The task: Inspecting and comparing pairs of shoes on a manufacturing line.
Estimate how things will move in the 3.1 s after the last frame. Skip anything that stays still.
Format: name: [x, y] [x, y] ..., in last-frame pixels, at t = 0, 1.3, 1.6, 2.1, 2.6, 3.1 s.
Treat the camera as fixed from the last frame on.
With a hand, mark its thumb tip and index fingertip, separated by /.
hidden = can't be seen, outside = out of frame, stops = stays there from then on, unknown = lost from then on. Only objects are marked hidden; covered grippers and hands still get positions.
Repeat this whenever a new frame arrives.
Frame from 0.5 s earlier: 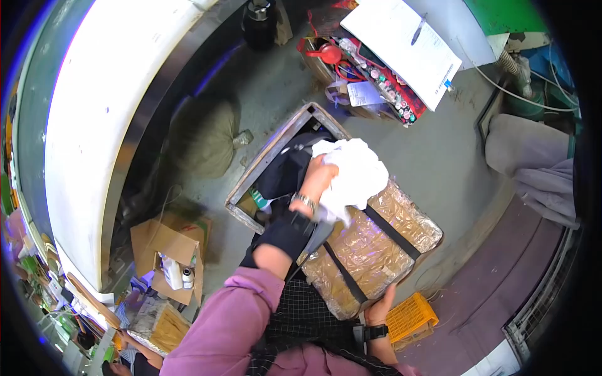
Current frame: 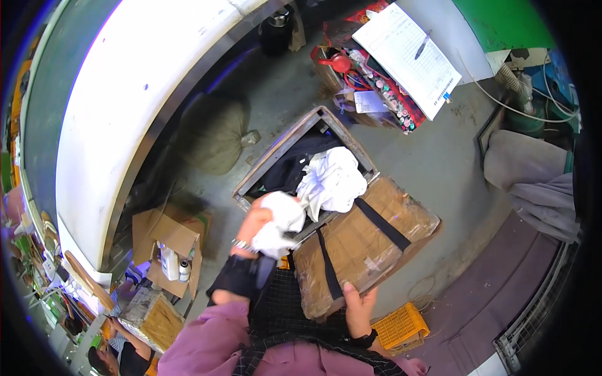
small white cloth: [278, 224] [91, 319] [52, 229] [56, 177] [54, 209] [51, 195]
box lid with beaded seat mat and taped underside: [365, 246] [268, 243] stops
left hand: [275, 215]/[291, 202] [53, 326]/[56, 240] [50, 224]/[48, 205] [62, 202]/[75, 182] [51, 201]/[53, 181] [46, 200]/[47, 191]

